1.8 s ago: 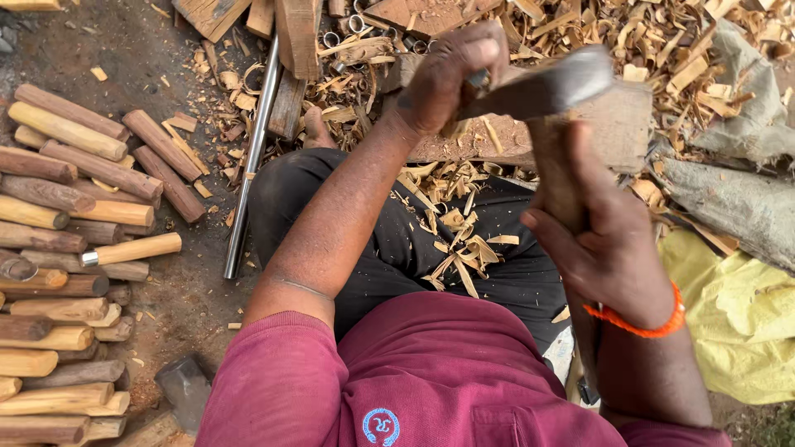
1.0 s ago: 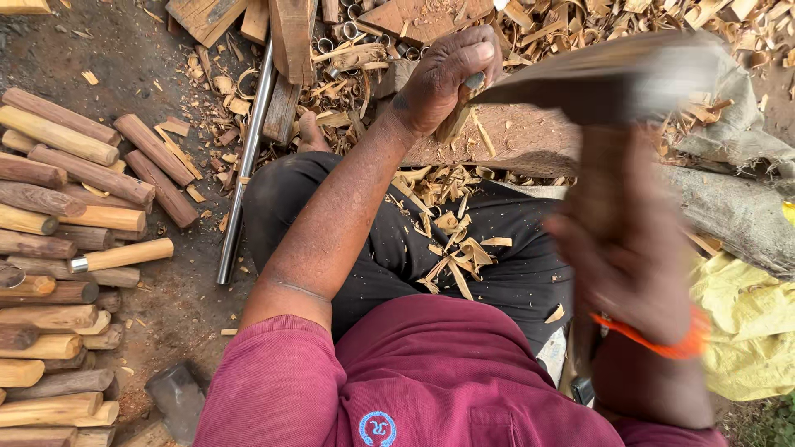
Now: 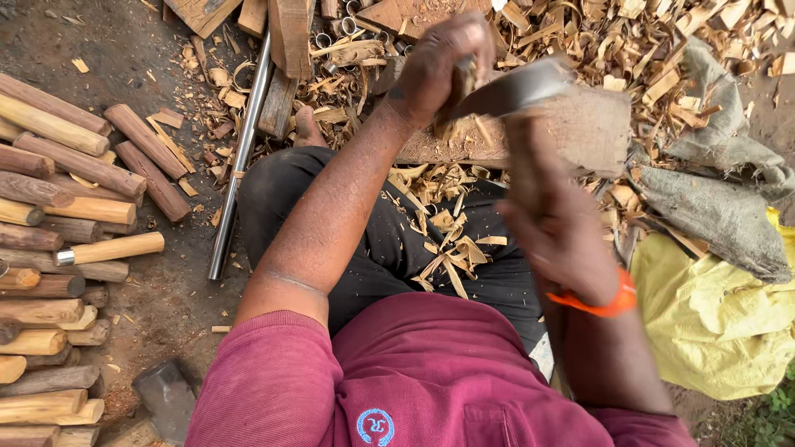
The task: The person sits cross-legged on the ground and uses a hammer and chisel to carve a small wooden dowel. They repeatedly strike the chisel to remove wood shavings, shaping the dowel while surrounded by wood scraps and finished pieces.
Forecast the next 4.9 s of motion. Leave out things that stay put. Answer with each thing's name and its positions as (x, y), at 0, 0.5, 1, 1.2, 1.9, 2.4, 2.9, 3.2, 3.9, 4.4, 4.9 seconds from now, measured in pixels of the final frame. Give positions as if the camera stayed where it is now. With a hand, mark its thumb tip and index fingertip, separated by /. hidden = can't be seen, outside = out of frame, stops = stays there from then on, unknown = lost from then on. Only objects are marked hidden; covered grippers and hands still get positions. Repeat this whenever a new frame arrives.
adze with steel head and long wooden handle: (532, 184) (524, 184) (524, 186) (552, 187) (570, 188) (565, 190) (554, 179) (556, 186) (539, 185) (524, 191) (575, 185)
short pale wooden dowel: (457, 94) (455, 89) (453, 94) (454, 95) (461, 96) (455, 93) (454, 91) (445, 91) (437, 86) (434, 80) (444, 93)
left hand: (477, 34)/(475, 66) (469, 32)/(470, 61) (470, 31)/(471, 55) (471, 37)/(474, 64) (486, 43)/(486, 68) (475, 26)/(477, 57) (476, 43)/(480, 58) (460, 37)/(460, 61) (443, 20)/(450, 42) (431, 0)/(443, 36) (458, 40)/(452, 56)
right hand: (508, 212)/(540, 130) (500, 207)/(539, 120) (523, 203)/(571, 113) (521, 205)/(578, 106) (530, 217)/(584, 123) (529, 218)/(589, 127) (533, 204)/(575, 118) (520, 208)/(571, 121) (507, 206)/(540, 127) (501, 206)/(536, 133) (542, 205)/(593, 113)

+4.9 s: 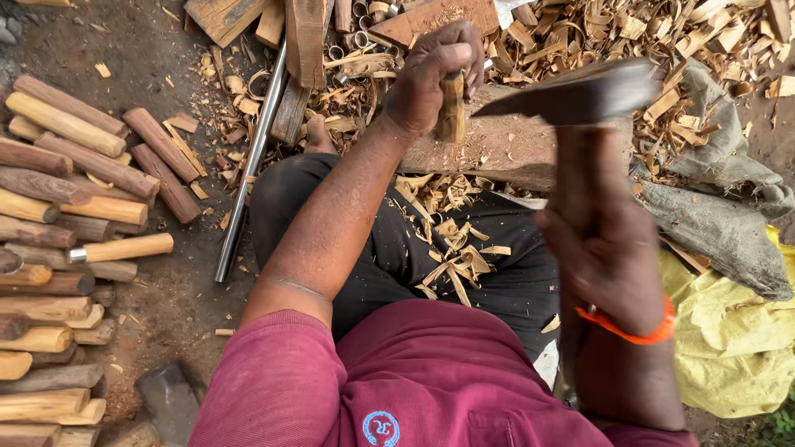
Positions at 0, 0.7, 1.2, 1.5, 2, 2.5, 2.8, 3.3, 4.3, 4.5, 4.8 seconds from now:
adze with steel head and long wooden handle: (579, 196) (550, 198) (548, 199) (585, 194) (584, 198) (594, 202) (523, 201) (550, 198) (607, 189) (727, 192) (553, 192)
left hand: (466, 56)/(460, 71) (472, 57)/(470, 77) (469, 50)/(468, 68) (462, 41)/(464, 59) (461, 50)/(462, 72) (454, 50)/(460, 76) (454, 41)/(447, 63) (471, 47)/(463, 75) (488, 58)/(479, 82) (491, 64)/(481, 87) (488, 52)/(488, 76)
right hand: (547, 215)/(597, 126) (516, 224)/(549, 143) (508, 217)/(549, 137) (556, 221)/(617, 139) (550, 229)/(602, 146) (556, 230)/(614, 143) (499, 209)/(531, 137) (528, 227)/(555, 147) (561, 220)/(638, 114) (566, 231)/(616, 170) (534, 208)/(576, 115)

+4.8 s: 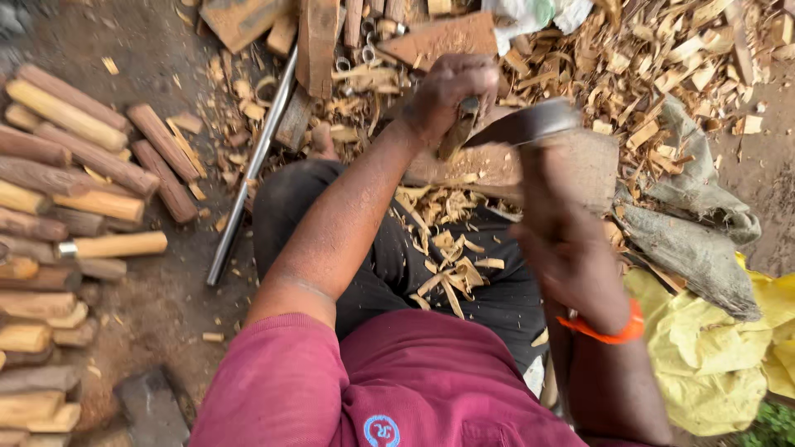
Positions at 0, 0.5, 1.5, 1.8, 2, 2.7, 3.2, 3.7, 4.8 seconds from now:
adze with steel head and long wooden handle: (549, 209) (549, 208) (559, 205) (511, 207) (567, 206) (536, 218) (511, 221) (512, 230) (561, 231)
short pale wooden dowel: (458, 128) (459, 128) (456, 122) (456, 117) (453, 125) (441, 126) (429, 106) (425, 99) (451, 126)
left hand: (489, 76)/(488, 99) (487, 74)/(503, 87) (469, 64)/(479, 77) (472, 54)/(472, 78) (468, 61)/(473, 79) (460, 62)/(450, 99) (396, 8)/(422, 44) (385, 17)/(411, 50) (463, 68)/(462, 96)
right hand: (530, 223)/(572, 138) (521, 228)/(550, 149) (536, 224)/(574, 142) (494, 225)/(516, 155) (531, 230)/(571, 148) (507, 234)/(547, 156) (495, 229)/(525, 173) (491, 237)/(526, 178) (521, 241)/(570, 168)

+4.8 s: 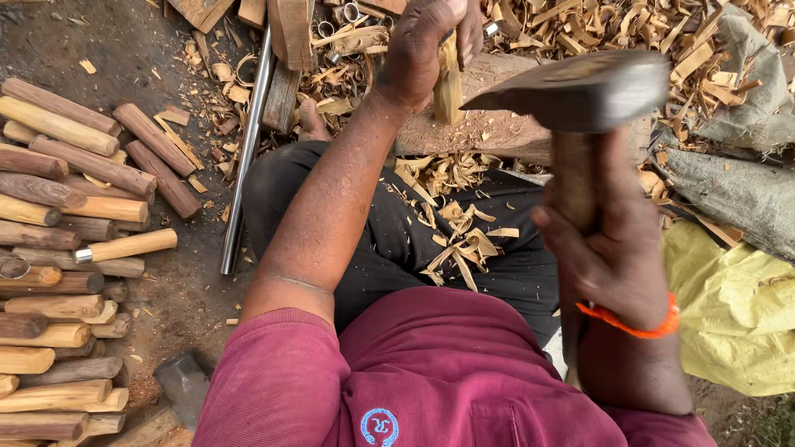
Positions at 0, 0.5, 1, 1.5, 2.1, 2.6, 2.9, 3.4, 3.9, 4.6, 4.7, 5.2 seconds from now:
adze with steel head and long wooden handle: (576, 192) (572, 186) (560, 179) (574, 187) (512, 179) (524, 179) (577, 194) (617, 189) (622, 188) (563, 186) (586, 198) (604, 186)
left hand: (452, 10)/(457, 43) (463, 10)/(465, 44) outside/(463, 33) (459, 17)/(458, 44) (457, 16)/(454, 43) (472, 16)/(464, 39) (474, 22)/(464, 48) (471, 17)/(472, 37) (478, 23)/(471, 49) (439, 1)/(451, 48) (441, 3)/(453, 49) outside/(458, 39)
right hand: (531, 206)/(584, 118) (533, 198)/(581, 113) (526, 203)/(581, 107) (534, 207)/(587, 110) (500, 194)/(521, 104) (505, 192)/(543, 93) (525, 206)/(572, 104) (556, 203)/(637, 106) (573, 215)/(651, 108) (532, 206)/(577, 117) (551, 216)/(624, 130) (565, 211)/(636, 108)

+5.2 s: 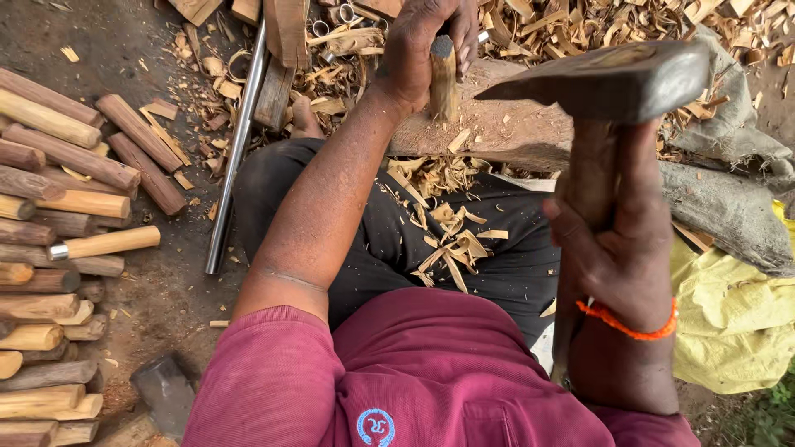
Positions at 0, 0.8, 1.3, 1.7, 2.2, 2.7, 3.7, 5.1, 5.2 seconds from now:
adze with steel head and long wooden handle: (593, 189) (532, 180) (529, 173) (508, 177) (502, 183) (500, 184) (509, 184) (598, 185) (584, 178)
short pale wooden dowel: (443, 79) (433, 82) (443, 78) (444, 80) (436, 84) (438, 86) (428, 89) (441, 26) (440, 32)
left hand: (448, 0)/(451, 44) outside/(439, 46) outside/(450, 39) (465, 10)/(449, 36) outside/(452, 47) (455, 1)/(456, 49) outside/(443, 49) (454, 24)/outside (463, 48)/(453, 19)
right hand: (554, 213)/(624, 114) (512, 195)/(535, 103) (508, 191)/(532, 109) (486, 187)/(512, 98) (490, 194)/(509, 111) (487, 194)/(500, 111) (488, 185)/(516, 90) (538, 166)/(597, 106) (531, 163)/(579, 101)

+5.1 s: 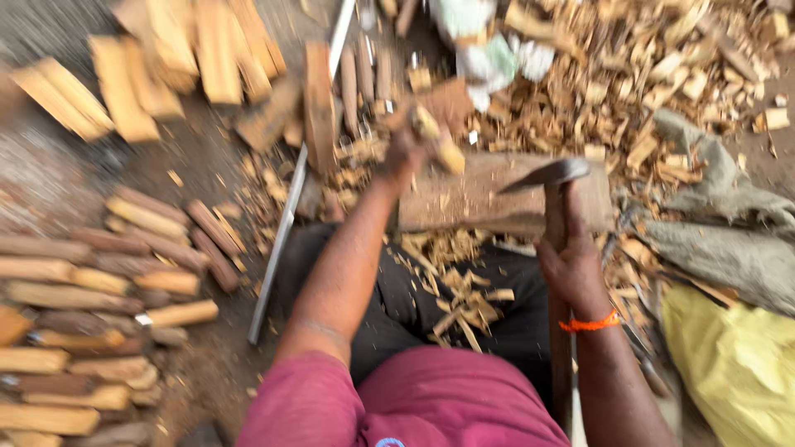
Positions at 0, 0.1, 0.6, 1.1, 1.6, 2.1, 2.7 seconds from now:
adze with steel head and long wooden handle: (558, 242) (555, 240) (578, 247) (601, 280) (599, 252) stops
short pale wooden dowel: (437, 140) (438, 144) (442, 232) (289, 242) (313, 229) (374, 155) (386, 151)
large wooden chopping block: (503, 194) (503, 194) (503, 194) (482, 175) (478, 186) (485, 194) (493, 198)
left hand: (445, 138)/(445, 112) (457, 153)/(449, 134) (452, 248)/(436, 215) (282, 225)/(308, 223) (313, 210)/(331, 204) (376, 129)/(388, 147) (389, 127)/(396, 148)
right hand: (537, 238)/(572, 185) (532, 237)/(562, 183) (506, 218)/(537, 162) (553, 195)/(581, 174) (603, 147)/(609, 137) (589, 170)/(570, 164) (596, 160)/(576, 154)

